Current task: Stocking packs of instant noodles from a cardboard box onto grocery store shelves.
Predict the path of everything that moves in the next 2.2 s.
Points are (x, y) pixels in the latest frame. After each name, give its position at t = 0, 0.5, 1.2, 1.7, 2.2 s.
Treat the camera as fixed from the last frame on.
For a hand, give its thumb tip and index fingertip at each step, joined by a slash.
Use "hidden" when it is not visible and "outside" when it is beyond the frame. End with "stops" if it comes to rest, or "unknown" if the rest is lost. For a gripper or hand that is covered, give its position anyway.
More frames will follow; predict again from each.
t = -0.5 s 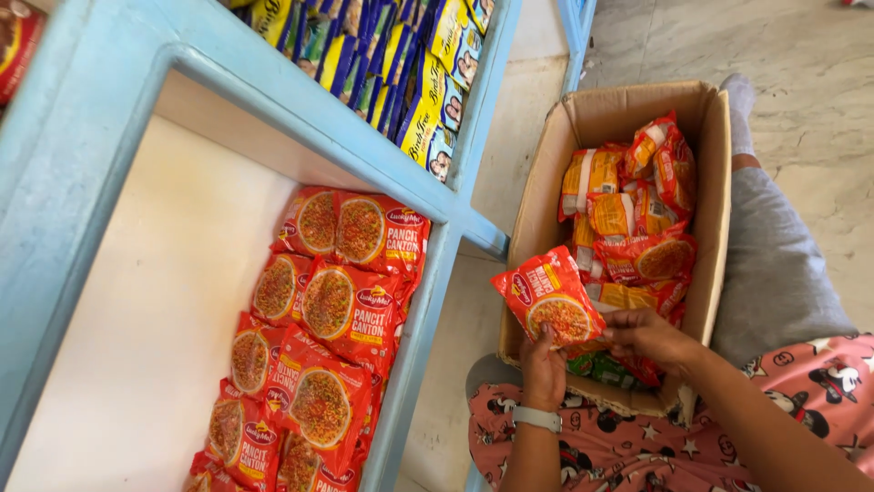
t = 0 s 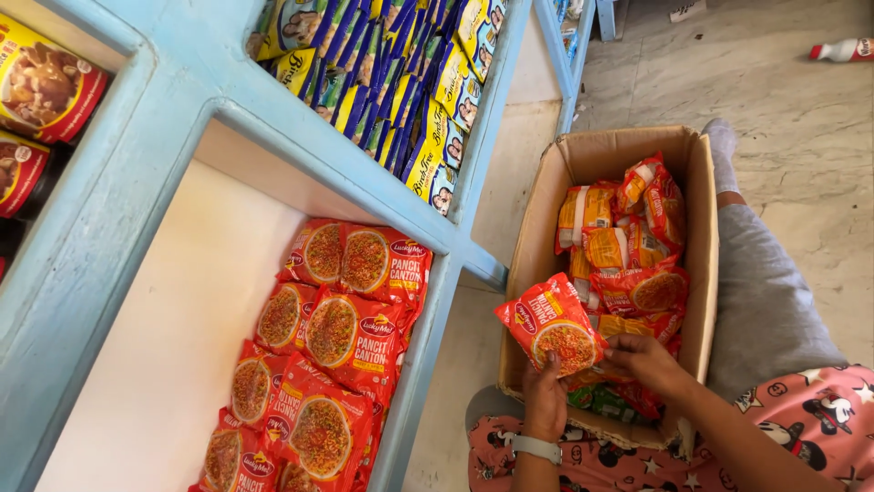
red Pancit Canton noodle packs: (552, 328) (558, 330) (566, 332) (572, 338) (555, 369)
left hand: (551, 352)/(551, 335) (564, 355)/(560, 341) (578, 356)/(573, 346) (581, 361)/(576, 353) (562, 407)/(537, 380)
right hand: (606, 353)/(601, 354) (612, 344)/(608, 338) (615, 339)/(612, 343) (616, 343)/(615, 339) (580, 365)/(568, 338)

